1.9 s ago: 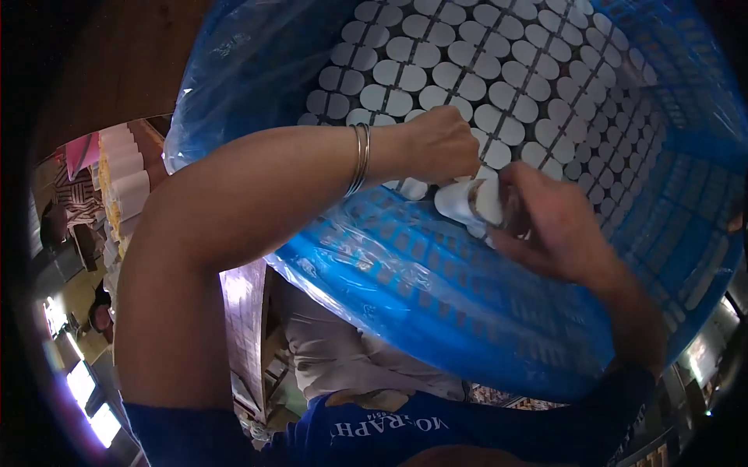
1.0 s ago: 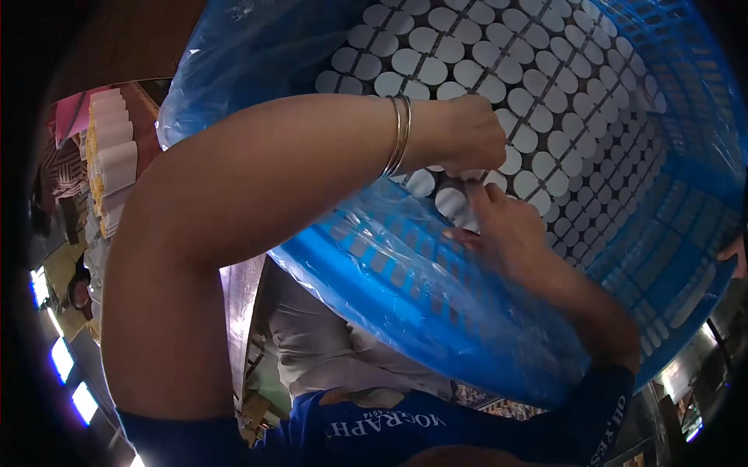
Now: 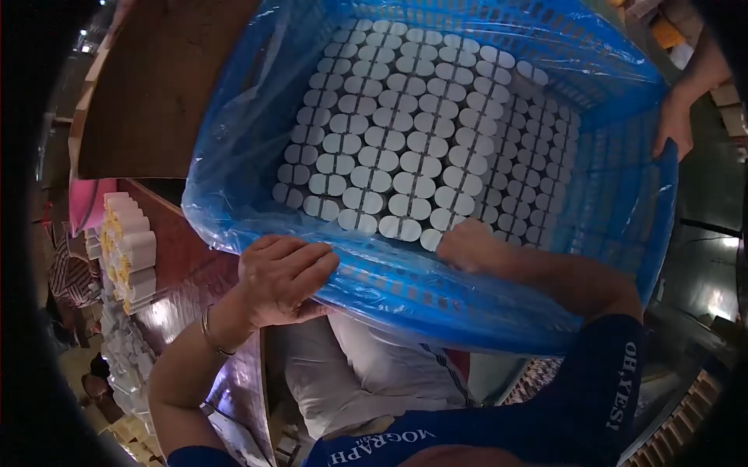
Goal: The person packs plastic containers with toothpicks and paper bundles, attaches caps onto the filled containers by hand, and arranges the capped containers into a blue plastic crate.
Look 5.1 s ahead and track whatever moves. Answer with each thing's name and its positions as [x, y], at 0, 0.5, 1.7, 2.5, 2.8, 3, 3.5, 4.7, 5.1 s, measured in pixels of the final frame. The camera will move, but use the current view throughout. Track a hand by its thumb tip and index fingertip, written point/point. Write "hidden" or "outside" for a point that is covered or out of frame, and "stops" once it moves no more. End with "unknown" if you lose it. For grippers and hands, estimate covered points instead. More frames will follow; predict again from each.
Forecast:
white oval toothpick container: hidden hidden [140, 283] [140, 283] [140, 283] [135, 276] [158, 302] [200, 380] [200, 380]
left hand: [344, 304]/[336, 258] [293, 311]/[267, 243] [285, 298]/[257, 260] outside [284, 456]/[276, 458] [262, 439]/[254, 440] [259, 435]/[256, 439] [320, 463]/[320, 464] outside/[264, 463]
right hand: [454, 261]/[455, 256] [508, 88]/[522, 82] [440, 80]/[423, 42] [190, 369]/[174, 368] [183, 375]/[170, 372] [139, 315]/[128, 305] [166, 332]/[155, 315] [211, 426]/[195, 419] [219, 437]/[207, 439]

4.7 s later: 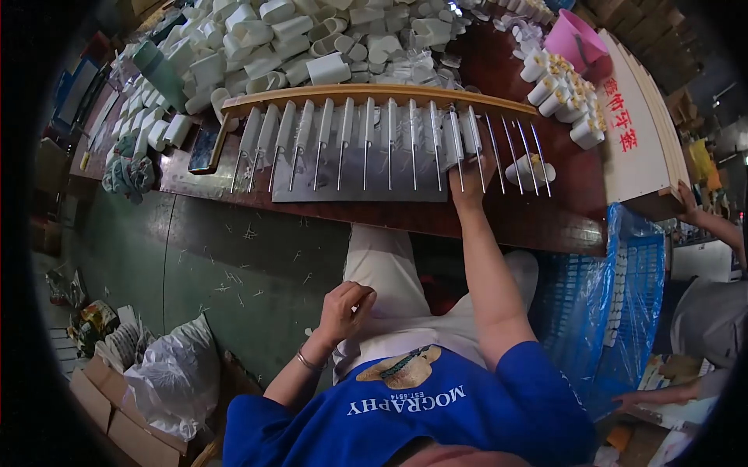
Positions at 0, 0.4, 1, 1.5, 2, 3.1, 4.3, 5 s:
white oval toothpick container: [529, 174] [529, 174] [529, 174] [529, 174] [529, 174] [536, 184] [548, 191] [548, 191]
bundle of white paper-wrapped toothpicks: [473, 131] [478, 165] [479, 249] [519, 281] hidden [579, 220] [567, 227] [566, 227]
left hand: [372, 297]/[371, 297] [444, 273]/[435, 235] [506, 255]/[513, 265] [508, 299]/[504, 297] [536, 255]/[536, 253] [531, 196]/[531, 170] [547, 185]/[548, 182] [561, 177]/[557, 176]
right hand: [451, 144]/[463, 124] [470, 169]/[478, 150] [480, 306]/[495, 268] [510, 274]/[511, 269] [561, 237]/[551, 248] [590, 192]/[589, 206] [588, 210]/[584, 220] [588, 210]/[582, 218]

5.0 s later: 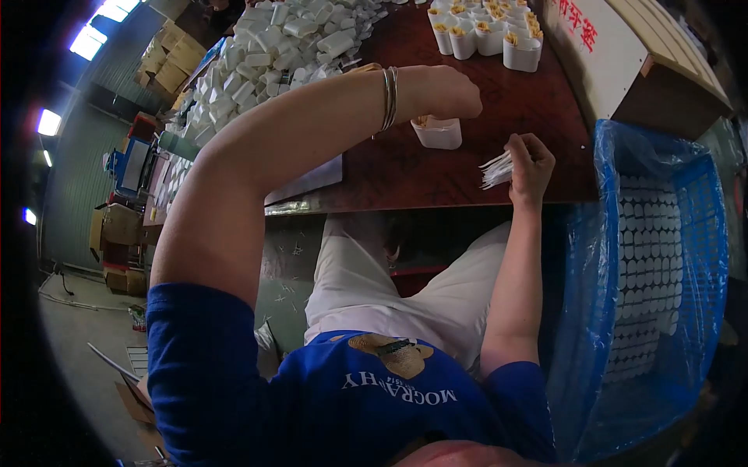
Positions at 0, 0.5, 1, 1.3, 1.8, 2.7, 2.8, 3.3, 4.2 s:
bundle of white paper-wrapped toothpicks: [499, 169] [499, 171] [497, 170] [495, 158] [445, 115] [441, 110] [441, 112] [441, 120] [444, 115]
left hand: [447, 111]/[448, 112] [403, 106]/[405, 105] [418, 118]/[424, 102] [414, 187]/[399, 140] [442, 142]/[431, 116] [438, 141]/[426, 120] stops
right hand: [511, 136]/[509, 149] [510, 135]/[508, 149] [508, 135]/[505, 149] [511, 124]/[508, 137] [465, 86]/[467, 96] [424, 94]/[431, 91] [418, 98]/[427, 97] [428, 98]/[438, 90] [430, 111]/[437, 100]

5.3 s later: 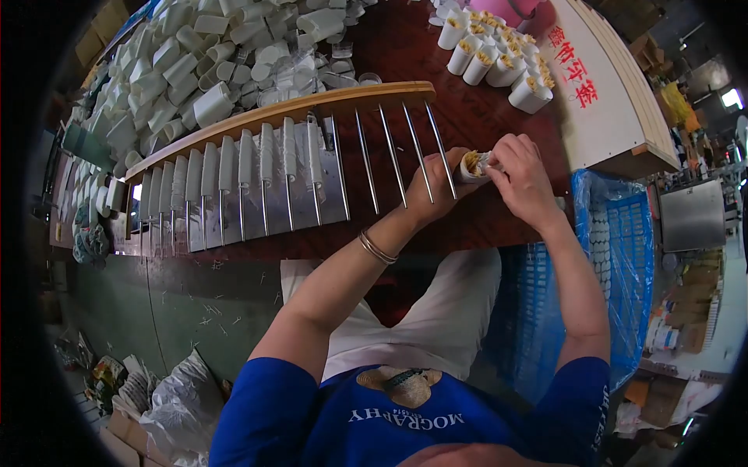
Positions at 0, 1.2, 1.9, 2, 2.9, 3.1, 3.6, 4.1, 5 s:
white oval toothpick container: [477, 167] [481, 172] [477, 170] [476, 172] [422, 206] [423, 205] [422, 206] [421, 208] [468, 257]
bundle of white paper-wrapped toothpicks: [489, 162] [490, 169] [491, 165] [483, 168] [434, 203] [435, 202] [432, 200] [429, 202] [482, 250]
clear oval cap with white top: [369, 79] [369, 79] [369, 79] [369, 79] [369, 79] [400, 79] [493, 163] [522, 184] [498, 226]
left hand: [476, 187]/[471, 156] [479, 189]/[477, 159] [478, 188]/[472, 159] [479, 190]/[473, 159] [420, 225]/[408, 191] [421, 224]/[409, 189] [423, 224]/[414, 191] [423, 227]/[412, 193] [478, 274]/[467, 229]
right hand: [494, 168]/[496, 163] [523, 142]/[480, 142] [482, 155]/[476, 154] [488, 157]/[477, 148] [430, 134]/[431, 131] [415, 100]/[422, 71] [502, 152]/[497, 152] [506, 201]/[516, 188] [500, 205]/[478, 191]

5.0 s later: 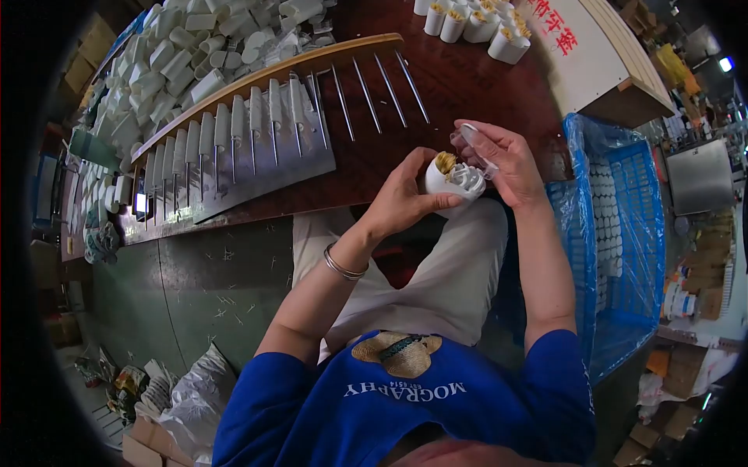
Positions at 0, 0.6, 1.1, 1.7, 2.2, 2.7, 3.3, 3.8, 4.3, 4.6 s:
white oval toothpick container: [452, 184] [454, 198] [458, 203] [450, 208] [448, 212] stops
bundle of white paper-wrapped toothpicks: [466, 177] [467, 189] [472, 193] hidden hidden hidden hidden hidden hidden hidden
clear oval cap with white top: [476, 147] [438, 176] [442, 175] [412, 186] [381, 194] [379, 197] [395, 197] [406, 198] [412, 200] [461, 189]
left hand: [463, 199]/[449, 161] [468, 202]/[455, 175] [468, 204]/[455, 179] [462, 209]/[453, 178] [458, 212]/[447, 184] [450, 211]/[441, 189] [454, 215]/[441, 197] stops
right hand: [477, 130]/[457, 125] [473, 167]/[459, 150] [483, 171]/[468, 155] [467, 191]/[465, 164] [463, 195]/[457, 168] [462, 194]/[454, 171] [463, 198]/[454, 178] [465, 198]/[455, 180] [464, 208]/[455, 185] [468, 206]/[460, 182]

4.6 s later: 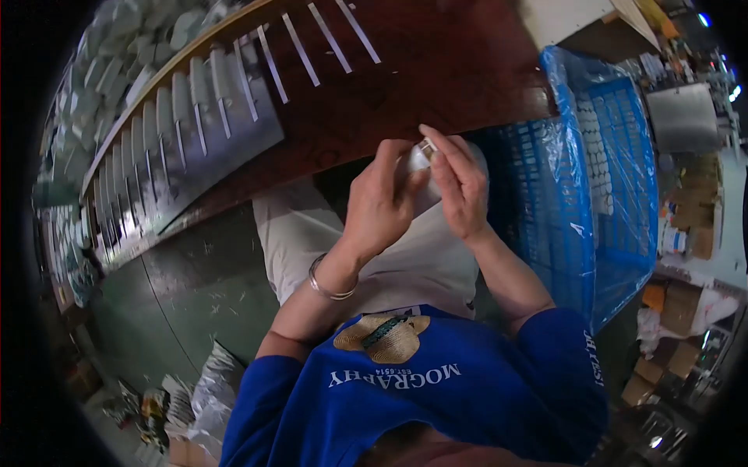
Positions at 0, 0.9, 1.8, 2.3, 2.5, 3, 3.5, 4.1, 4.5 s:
white oval toothpick container: [421, 173] [493, 187] [462, 192] [453, 190] [452, 191] [451, 190] [604, 197] [600, 211] hidden
clear oval cap with white top: [429, 148] [511, 157] [479, 160] [468, 161] [467, 162] [454, 162] [611, 198] [601, 211] hidden
left hand: [423, 173]/[411, 149] [510, 185]/[493, 150] [470, 182]/[461, 155] [461, 181]/[455, 157] [461, 182]/[453, 157] [445, 186]/[443, 147] [598, 215]/[599, 159] [485, 122]/[505, 75] [493, 121]/[506, 77]
right hand: [443, 158]/[430, 130] [526, 160]/[511, 135] [495, 157]/[471, 138] [485, 160]/[464, 139] [482, 161]/[462, 139] [465, 165]/[453, 137] [598, 225]/[610, 181] [592, 211]/[601, 212] [590, 206]/[586, 206]

